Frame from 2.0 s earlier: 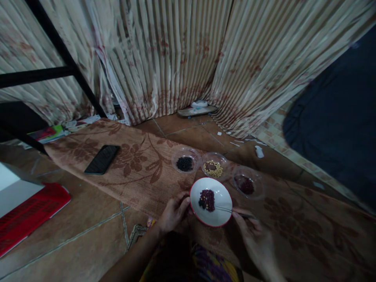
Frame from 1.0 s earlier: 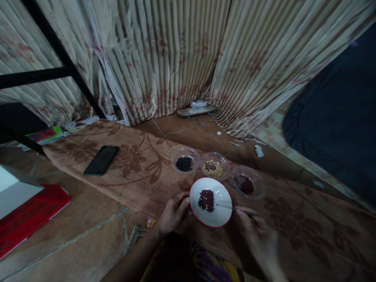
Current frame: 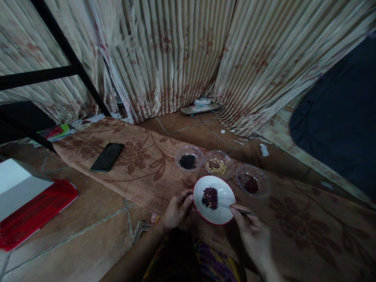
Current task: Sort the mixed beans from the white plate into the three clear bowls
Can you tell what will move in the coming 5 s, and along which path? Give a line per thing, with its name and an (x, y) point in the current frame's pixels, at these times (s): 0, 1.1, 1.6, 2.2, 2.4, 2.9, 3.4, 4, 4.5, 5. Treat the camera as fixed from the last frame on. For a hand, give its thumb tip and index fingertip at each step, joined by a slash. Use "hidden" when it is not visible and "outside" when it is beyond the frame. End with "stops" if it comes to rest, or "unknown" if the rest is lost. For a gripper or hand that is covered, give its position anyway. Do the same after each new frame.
metal tweezers: (233, 208) (229, 207) (248, 189) (234, 208) (233, 210) (232, 209) (232, 210) (250, 171) (226, 201) (226, 200)
right hand: (233, 210)/(231, 208) (228, 210)/(226, 208) (243, 189)/(241, 187) (236, 209)/(234, 207) (233, 212)/(230, 210) (228, 211)/(227, 209) (228, 211)/(227, 209) (244, 169)/(241, 169) (226, 206)/(224, 203) (223, 203)/(221, 200)

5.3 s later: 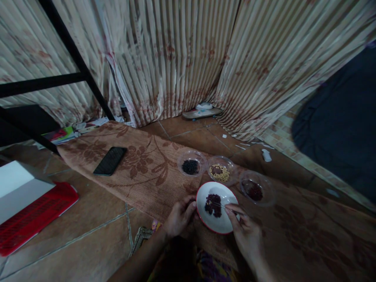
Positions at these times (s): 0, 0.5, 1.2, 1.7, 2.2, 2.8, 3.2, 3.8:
metal tweezers: (230, 209) (230, 210) (229, 206) (247, 196) (226, 209) (224, 209) (252, 194) (234, 211)
right hand: (228, 212)/(226, 209) (228, 212)/(225, 210) (232, 211)/(230, 208) (242, 195)/(240, 193) (226, 213)/(224, 210) (225, 212)/(223, 210) (245, 192)/(242, 190) (234, 212)/(233, 211)

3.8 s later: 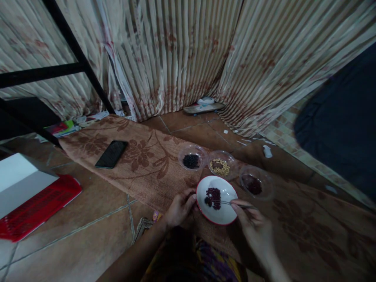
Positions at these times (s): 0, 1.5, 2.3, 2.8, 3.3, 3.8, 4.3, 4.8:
metal tweezers: (234, 204) (228, 205) (254, 172) (224, 196) (195, 179) (198, 176) (204, 183) (203, 187)
left hand: (198, 196)/(203, 195) (198, 196)/(203, 195) (197, 196)/(202, 194) (201, 203)/(201, 191) (202, 182)/(205, 184) (204, 181)/(207, 182) (207, 186)/(210, 188) (206, 190)/(210, 190)
right hand: (234, 204)/(232, 203) (226, 206)/(225, 204) (249, 172)/(247, 172) (226, 200)/(224, 198) (263, 243)/(258, 237) (247, 221)/(245, 217) stops

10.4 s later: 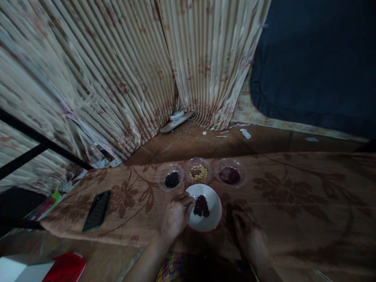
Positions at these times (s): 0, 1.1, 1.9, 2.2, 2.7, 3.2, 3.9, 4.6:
metal tweezers: (190, 202) (188, 201) (189, 202) (190, 202) (189, 201) (189, 201) (187, 200) (190, 193)
left hand: (193, 204)/(197, 203) (190, 202)/(191, 200) (194, 202)/(196, 202) (194, 201)/(196, 202) (192, 202)/(193, 203) (193, 201)/(194, 200) (191, 200)/(193, 201) (193, 194)/(192, 194)

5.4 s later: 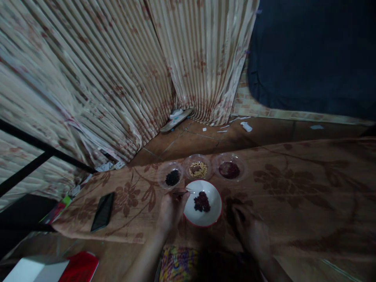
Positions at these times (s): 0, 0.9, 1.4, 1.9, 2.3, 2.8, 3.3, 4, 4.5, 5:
metal tweezers: (184, 193) (185, 198) (188, 198) (189, 197) (188, 196) (191, 183) (209, 167) (185, 197) stops
left hand: (188, 192)/(189, 192) (190, 199)/(192, 201) (192, 199)/(195, 202) (193, 197)/(195, 200) (192, 196)/(193, 197) (194, 184)/(195, 185) (211, 167)/(214, 168) (188, 197)/(189, 196) (188, 199)/(189, 199) (189, 199)/(190, 200)

